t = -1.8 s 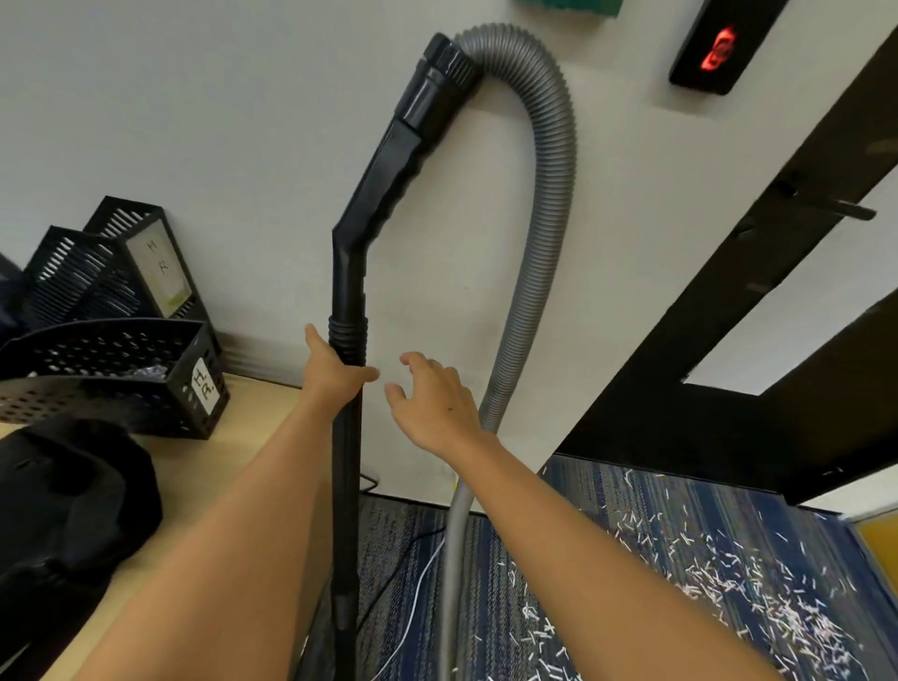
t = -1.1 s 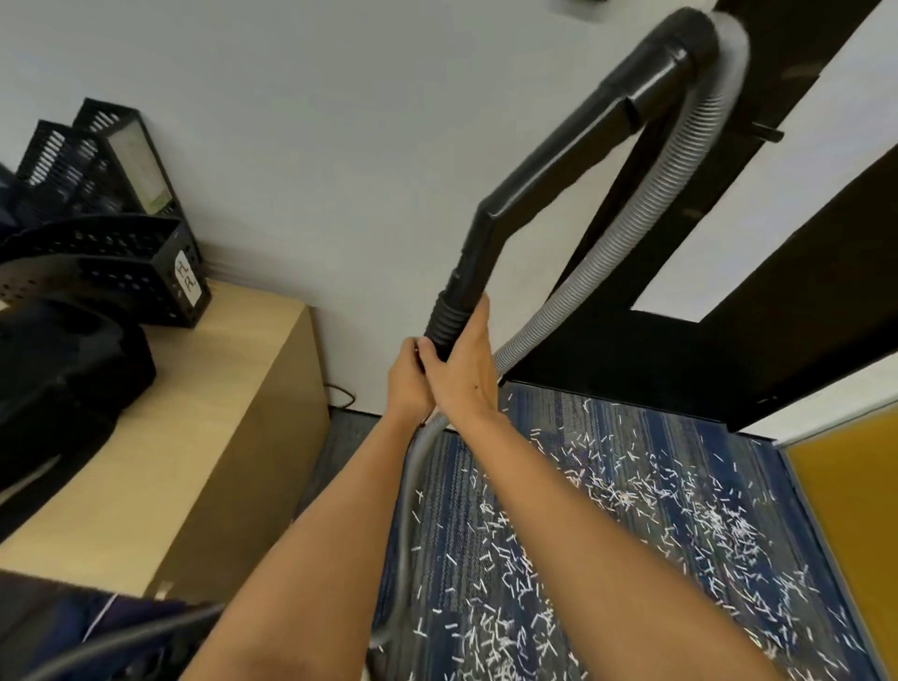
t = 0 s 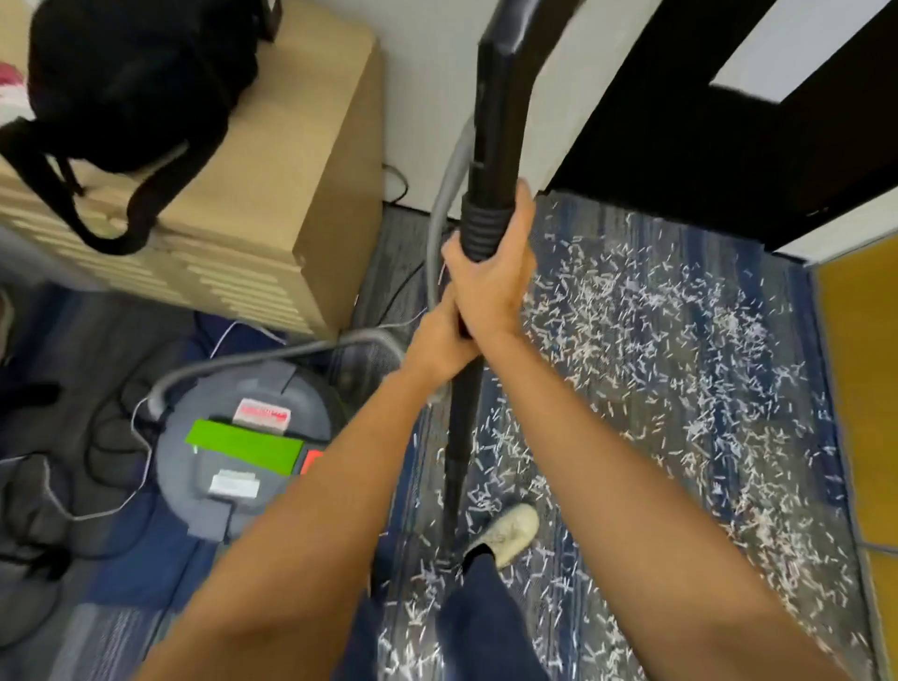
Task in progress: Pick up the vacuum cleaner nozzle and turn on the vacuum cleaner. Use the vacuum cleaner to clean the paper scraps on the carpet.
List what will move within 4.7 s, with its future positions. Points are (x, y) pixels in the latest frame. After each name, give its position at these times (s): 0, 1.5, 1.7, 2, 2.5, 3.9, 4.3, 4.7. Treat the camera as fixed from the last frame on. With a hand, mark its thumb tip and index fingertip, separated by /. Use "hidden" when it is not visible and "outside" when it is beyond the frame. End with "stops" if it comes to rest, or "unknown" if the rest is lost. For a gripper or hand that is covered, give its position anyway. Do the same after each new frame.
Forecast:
black vacuum nozzle wand: (481, 246) hidden (365, 357) (388, 277) (737, 406) outside outside outside
gray ribbed vacuum hose: (436, 239) hidden (332, 300) (318, 274) (489, 297) (640, 577) (404, 585) (342, 611)
left hand: (481, 346)/(457, 300) (319, 492)/(335, 448) (317, 468)/(326, 429) (389, 401)/(400, 361) (640, 484)/(627, 438) outside outside outside

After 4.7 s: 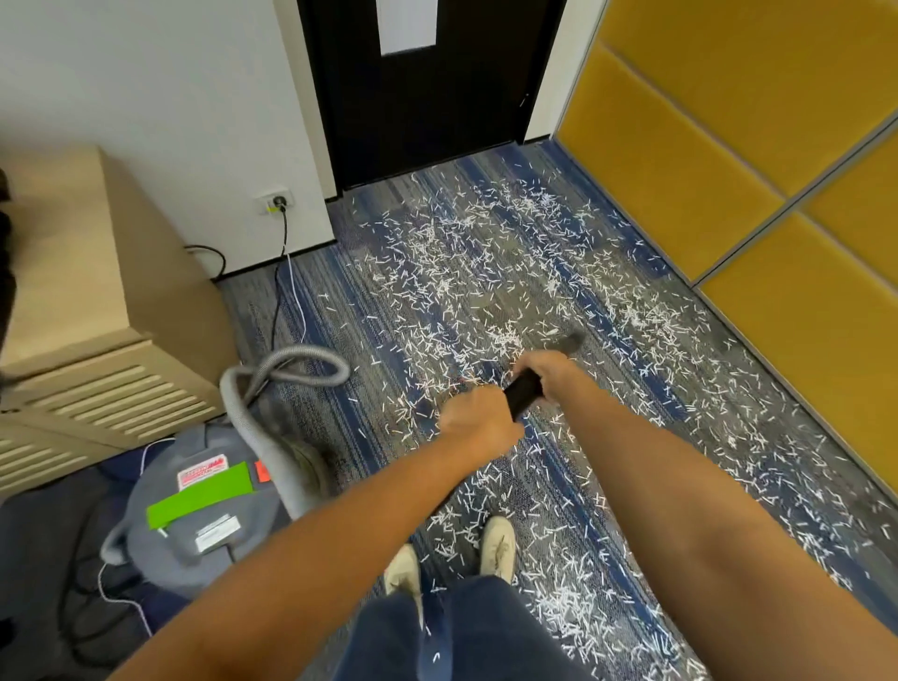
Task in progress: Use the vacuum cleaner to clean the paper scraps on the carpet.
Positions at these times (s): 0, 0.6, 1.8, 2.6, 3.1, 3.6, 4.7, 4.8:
black vacuum nozzle wand: (523, 390) (518, 435) (542, 333) (516, 294) (573, 280) (515, 291) (471, 350) (472, 371)
gray ribbed vacuum hose: (267, 449) (317, 476) (383, 389) (399, 351) (452, 355) (410, 358) (379, 434) (389, 451)
left hand: (517, 422)/(494, 406) (558, 493)/(535, 467) (542, 316)/(527, 314) (502, 277)/(485, 274) (577, 265)/(543, 249) (509, 271)/(473, 264) (421, 416)/(413, 404) (429, 443)/(416, 432)
right hand: (514, 377)/(523, 378) (502, 405)/(508, 353) (543, 345)/(549, 321) (535, 303)/(522, 287) (577, 287)/(573, 269) (527, 299)/(520, 288) (465, 365)/(455, 340) (461, 379)/(454, 352)

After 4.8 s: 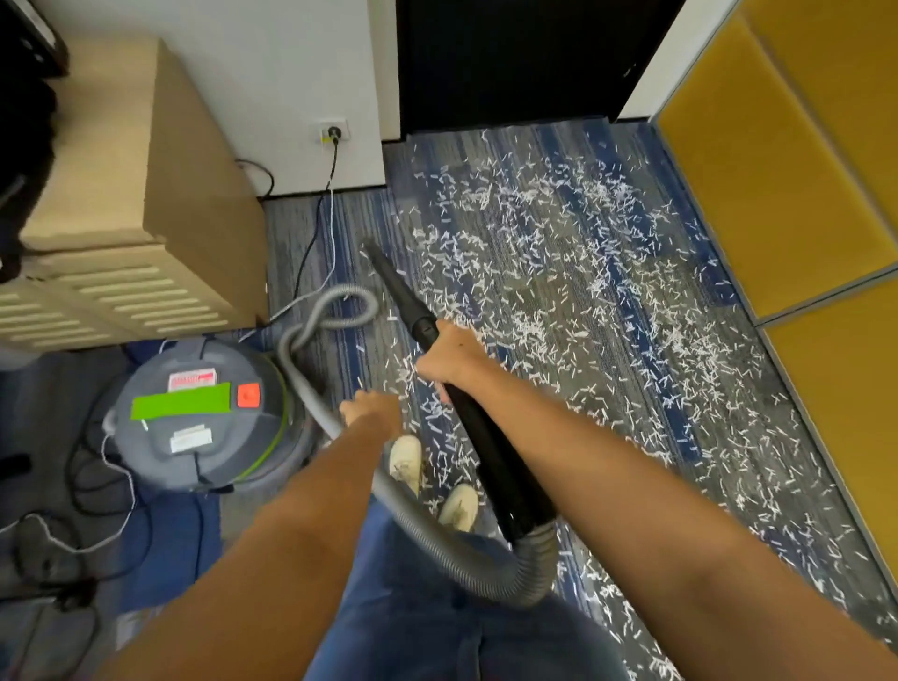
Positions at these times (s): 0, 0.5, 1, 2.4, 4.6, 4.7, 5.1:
black vacuum nozzle wand: (442, 362) (414, 414) (392, 453) (679, 482) hidden (602, 449) (642, 449)
gray ribbed vacuum hose: (330, 421) (336, 476) (310, 509) (541, 414) (482, 353) (471, 325) (401, 461)
left hand: (388, 421)/(382, 405) (376, 514)/(358, 490) (347, 548)/(317, 526) (563, 426)/(552, 352) (530, 286)/(535, 246) (570, 214)/(571, 192) (392, 394)/(395, 348)
right hand: (425, 369)/(431, 337) (406, 440)/(416, 392) (382, 479)/(397, 432) (667, 502)/(683, 472) unknown

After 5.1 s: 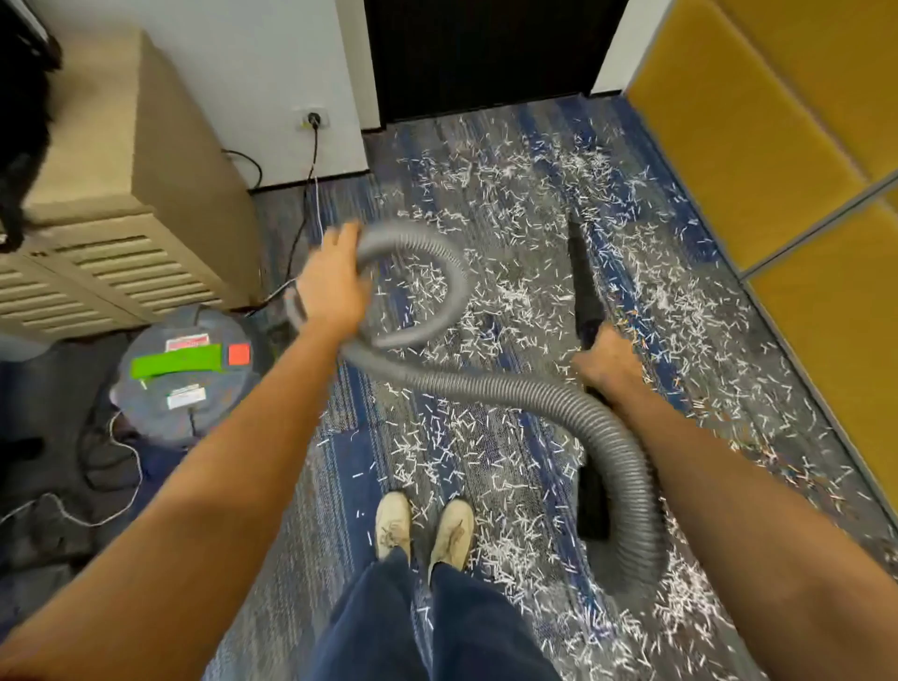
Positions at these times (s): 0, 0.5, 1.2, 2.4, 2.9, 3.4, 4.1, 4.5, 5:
black vacuum nozzle wand: (589, 337) (571, 383) (557, 377) (527, 391) (515, 440) (387, 467) (369, 487) (373, 456) (455, 444)
gray ribbed vacuum hose: (362, 354) (403, 393) (408, 383) (337, 430) (312, 463) (203, 515) (154, 531) (183, 496) (244, 491)
left hand: (348, 289)/(349, 248) (392, 407)/(370, 375) (430, 439)/(429, 406) (528, 408)/(525, 434) (515, 465)/(512, 474) (362, 508)/(359, 435) (332, 527)/(345, 471) (347, 490)/(354, 441) (447, 476)/(441, 439)
right hand: (576, 359)/(596, 346) (558, 410)/(576, 379) (541, 368)/(573, 344) (540, 379)/(552, 377) (499, 416)/(532, 395) (366, 440)/(412, 418) (353, 469)/(394, 448) (355, 438)/(393, 414) (441, 432)/(465, 411)

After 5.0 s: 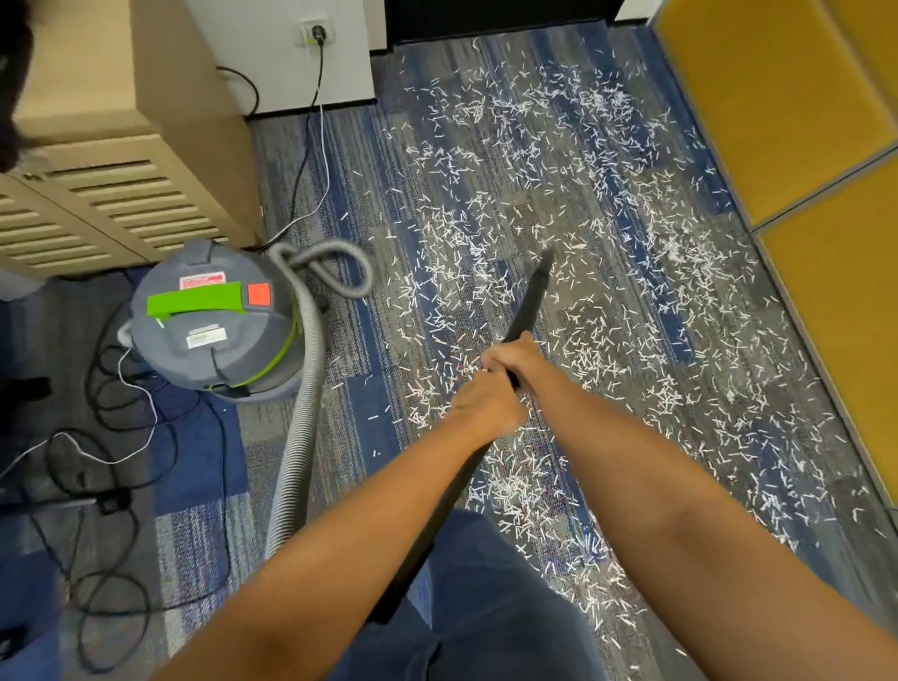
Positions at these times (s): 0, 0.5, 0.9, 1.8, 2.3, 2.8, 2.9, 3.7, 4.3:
black vacuum nozzle wand: (508, 379) (504, 371) (473, 349) (507, 369) (499, 334) (488, 320) (500, 314) (485, 327) (517, 341)
gray ribbed vacuum hose: (305, 421) (308, 424) (313, 418) (315, 371) (319, 329) (350, 324) (363, 328) (445, 407) (407, 368)
left hand: (510, 407)/(498, 374) (504, 397)/(489, 346) (482, 378)/(461, 343) (480, 379)/(501, 368) (490, 284)/(498, 294) (489, 272)/(470, 268) (497, 268)/(475, 261) (471, 274)/(454, 267) (515, 304)/(502, 302)
right hand: (491, 368)/(511, 350) (483, 361)/(506, 339) (450, 321)/(477, 311) (482, 344)/(493, 330) (482, 323)/(497, 283) (483, 344)/(491, 292) (500, 345)/(499, 287) (483, 335)/(469, 276) (536, 373)/(515, 316)

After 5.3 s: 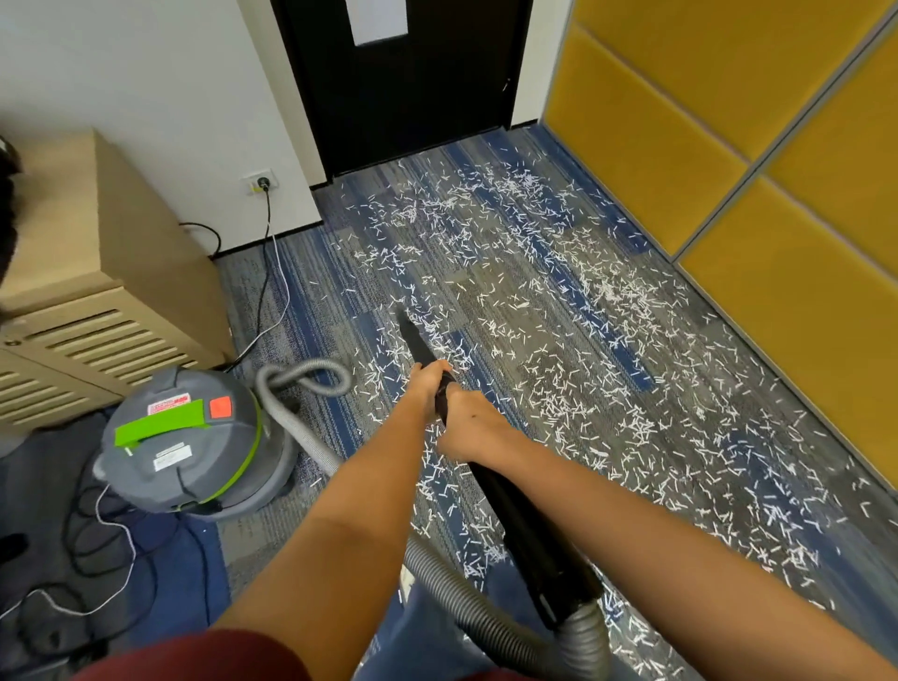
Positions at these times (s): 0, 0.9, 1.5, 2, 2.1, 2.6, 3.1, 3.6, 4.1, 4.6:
black vacuum nozzle wand: (446, 407) (541, 357) (518, 374) (556, 395) (549, 401) (472, 452) (475, 446) (490, 432) (488, 442) (498, 451)
gray ribbed vacuum hose: (323, 456) (404, 429) (399, 431) (422, 458) (419, 464) (354, 500) (350, 504) (378, 490) (395, 497) (406, 509)
left hand: (452, 373)/(444, 374) (543, 331)/(537, 326) (522, 342)/(487, 334) (562, 363)/(522, 345) (549, 370)/(511, 353) (475, 414)/(440, 398) (474, 411)/(473, 422) (493, 398)/(489, 405) (481, 410)/(477, 411) (498, 415)/(492, 422)
right hand: (449, 436)/(447, 403) (540, 362)/(537, 341) (523, 389)/(517, 348) (563, 414)/(555, 378) (553, 424)/(547, 385) (475, 481)/(469, 437) (485, 484)/(479, 432) (504, 470)/(491, 400) (507, 481)/(487, 423) (516, 494)/(498, 431)

